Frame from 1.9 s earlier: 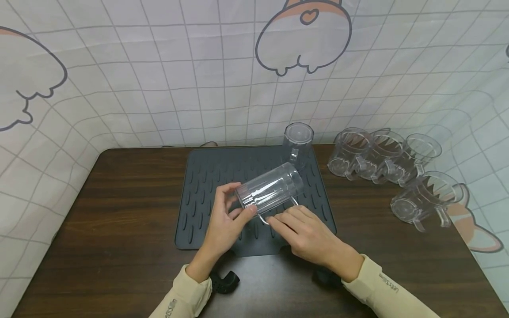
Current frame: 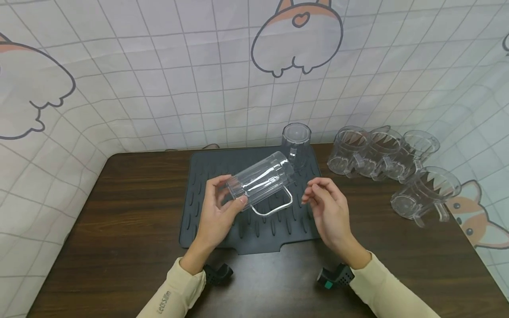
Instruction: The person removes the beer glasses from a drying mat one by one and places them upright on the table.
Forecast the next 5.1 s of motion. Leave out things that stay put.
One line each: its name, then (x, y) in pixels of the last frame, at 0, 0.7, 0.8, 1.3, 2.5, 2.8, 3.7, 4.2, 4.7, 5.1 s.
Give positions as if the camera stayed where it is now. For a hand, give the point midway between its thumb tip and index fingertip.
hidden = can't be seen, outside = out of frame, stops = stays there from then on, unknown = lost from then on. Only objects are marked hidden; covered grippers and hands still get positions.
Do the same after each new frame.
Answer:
clear beer mug: (261, 178) (264, 179) (264, 180) (268, 179) (271, 181) (277, 179) (316, 175) (343, 178) (374, 181) (384, 184)
left hand: (237, 186) (240, 187) (241, 187) (244, 187) (241, 188) (234, 190) (203, 214) (203, 221) stops
right hand: (308, 183) (292, 191) (291, 191) (290, 190) (299, 192) (305, 190) (338, 193) (358, 200) (385, 206) (393, 210)

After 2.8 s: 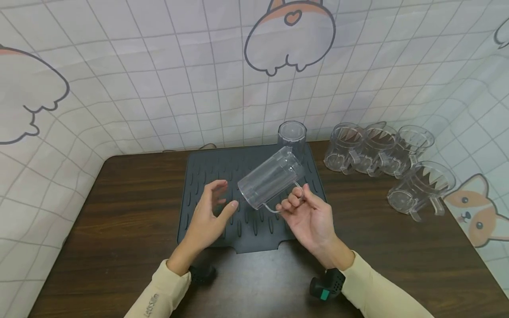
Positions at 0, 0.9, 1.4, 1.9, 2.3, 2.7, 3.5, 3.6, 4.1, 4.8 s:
clear beer mug: (271, 178) (310, 173) (337, 175) (368, 177) (379, 181) (383, 184) stops
left hand: (231, 190) (201, 214) (201, 221) stops
right hand: (300, 188) (333, 190) (354, 197) (380, 201) (389, 205) (391, 207) (389, 204) (389, 203) (393, 201) (418, 203)

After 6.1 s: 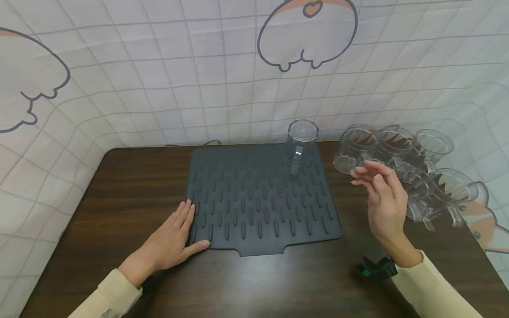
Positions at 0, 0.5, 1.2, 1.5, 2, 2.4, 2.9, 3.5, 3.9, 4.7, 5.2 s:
clear beer mug: (301, 146) (301, 146) (301, 146) (301, 146) (301, 145) (302, 144) (306, 142) (307, 135) (312, 133) (314, 142) (309, 162)
right hand: (364, 169) (326, 154) (301, 153) (297, 153) (290, 159) (293, 158) (299, 157) (305, 156) (313, 156) (319, 172) (313, 189)

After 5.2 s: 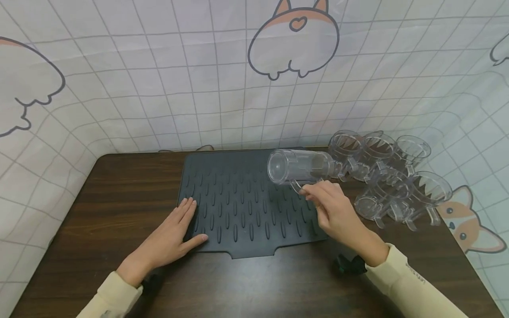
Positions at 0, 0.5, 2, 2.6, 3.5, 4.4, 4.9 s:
clear beer mug: (300, 167) (297, 178) (281, 194) (279, 191) (274, 184) stops
left hand: (203, 217) (221, 205) (260, 198) (257, 197) (251, 193) stops
right hand: (303, 192) (300, 203) (287, 223) (287, 217) (319, 187) (298, 193) (298, 194)

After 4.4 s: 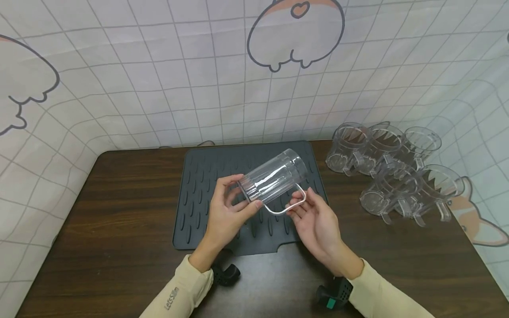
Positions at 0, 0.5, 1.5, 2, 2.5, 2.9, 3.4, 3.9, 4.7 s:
clear beer mug: (274, 178) (276, 179) (281, 177) (298, 164) (317, 159) (333, 161) (346, 166) (354, 174) (358, 181)
left hand: (251, 188) (253, 190) (250, 190) (230, 195) (209, 204) (197, 213) (195, 221) unknown
right hand: (301, 190) (301, 191) (310, 191) (326, 182) (342, 177) (350, 182) (357, 186) (359, 194) (360, 197)

